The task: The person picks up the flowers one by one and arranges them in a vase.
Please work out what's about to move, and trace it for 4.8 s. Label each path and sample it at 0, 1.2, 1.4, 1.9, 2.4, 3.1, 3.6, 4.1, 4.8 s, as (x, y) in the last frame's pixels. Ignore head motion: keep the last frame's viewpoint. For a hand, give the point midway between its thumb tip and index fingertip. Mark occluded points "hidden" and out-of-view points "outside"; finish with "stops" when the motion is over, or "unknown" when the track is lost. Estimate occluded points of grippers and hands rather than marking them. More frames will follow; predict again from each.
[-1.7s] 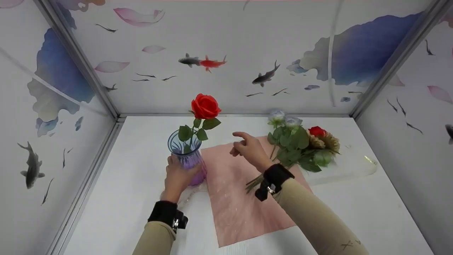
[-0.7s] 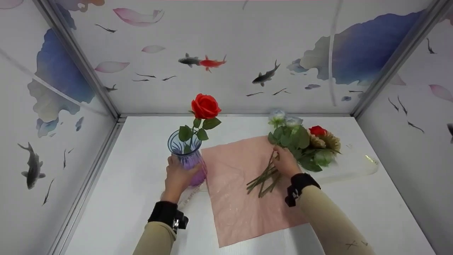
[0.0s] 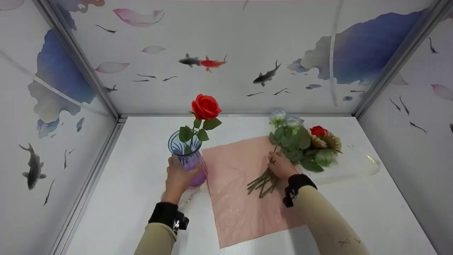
pale blue-white rose: (277, 139) (277, 139) (277, 139) (277, 139) (277, 138) (269, 137) (272, 132) (277, 129) (285, 132)
right hand: (272, 158) (272, 157) (274, 156) (273, 150) (272, 155) (272, 144) (273, 141) (280, 141) (284, 137)

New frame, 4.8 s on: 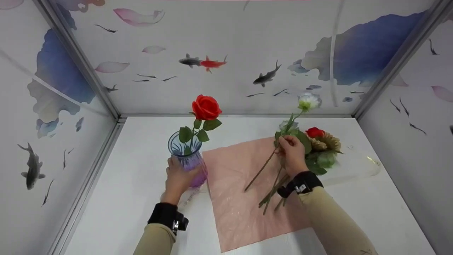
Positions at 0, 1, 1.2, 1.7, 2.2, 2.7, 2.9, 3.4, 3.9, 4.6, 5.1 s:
pale blue-white rose: (285, 132) (291, 129) (289, 127) (281, 121) (276, 117) (260, 112) (257, 111) (247, 109) (231, 114) (219, 115) (212, 115)
right hand: (284, 138) (286, 131) (285, 128) (279, 122) (267, 121) (249, 121) (245, 122) (235, 121) (221, 127) (212, 126) (205, 130)

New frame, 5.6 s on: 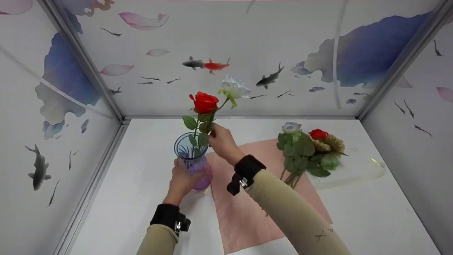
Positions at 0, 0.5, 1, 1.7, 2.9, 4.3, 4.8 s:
right hand: (207, 135) (207, 135) (209, 134) (244, 141) (286, 156) (285, 167) (285, 165)

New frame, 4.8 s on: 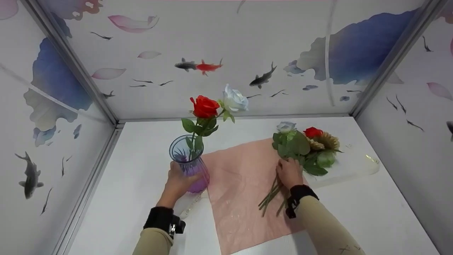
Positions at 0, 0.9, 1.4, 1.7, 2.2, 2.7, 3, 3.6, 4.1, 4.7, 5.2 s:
light green rose: hidden (283, 154) (277, 150) (275, 148) (273, 141) (274, 132) (275, 127) (273, 119) (274, 115) (258, 113) (229, 123)
right hand: (281, 164) (283, 155) (281, 151) (280, 147) (278, 142) (271, 135) (271, 129) (271, 121) (271, 117) (253, 118) (226, 128)

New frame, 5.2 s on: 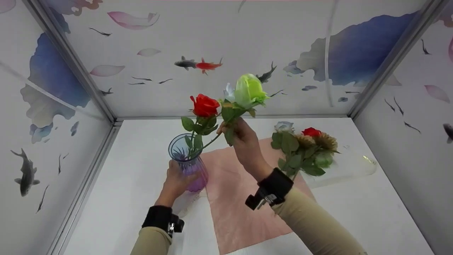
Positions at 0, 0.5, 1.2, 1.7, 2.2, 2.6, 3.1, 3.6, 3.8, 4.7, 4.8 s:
light green rose: (229, 122) (212, 132) (217, 127) (211, 120) (205, 123) (205, 125) (207, 131) (206, 140) stops
right hand: (226, 127) (212, 141) (215, 129) (211, 126) (203, 129) (203, 134) (207, 143) (228, 147) (237, 148) (270, 158) (272, 158)

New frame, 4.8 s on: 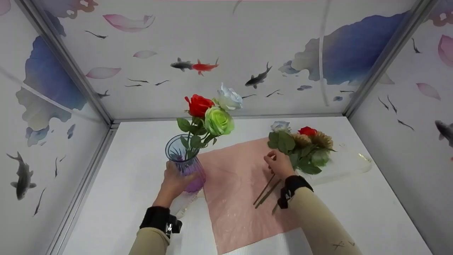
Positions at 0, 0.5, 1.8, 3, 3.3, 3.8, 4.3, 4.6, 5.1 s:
tan gerbera daisy: (292, 160) (292, 160) (292, 160) (290, 161) (288, 156) (286, 150) (285, 143) (285, 141) (283, 136)
right hand: (269, 158) (279, 160) (277, 169) (279, 169) (283, 163) (286, 154) (284, 149) (283, 147) (278, 144)

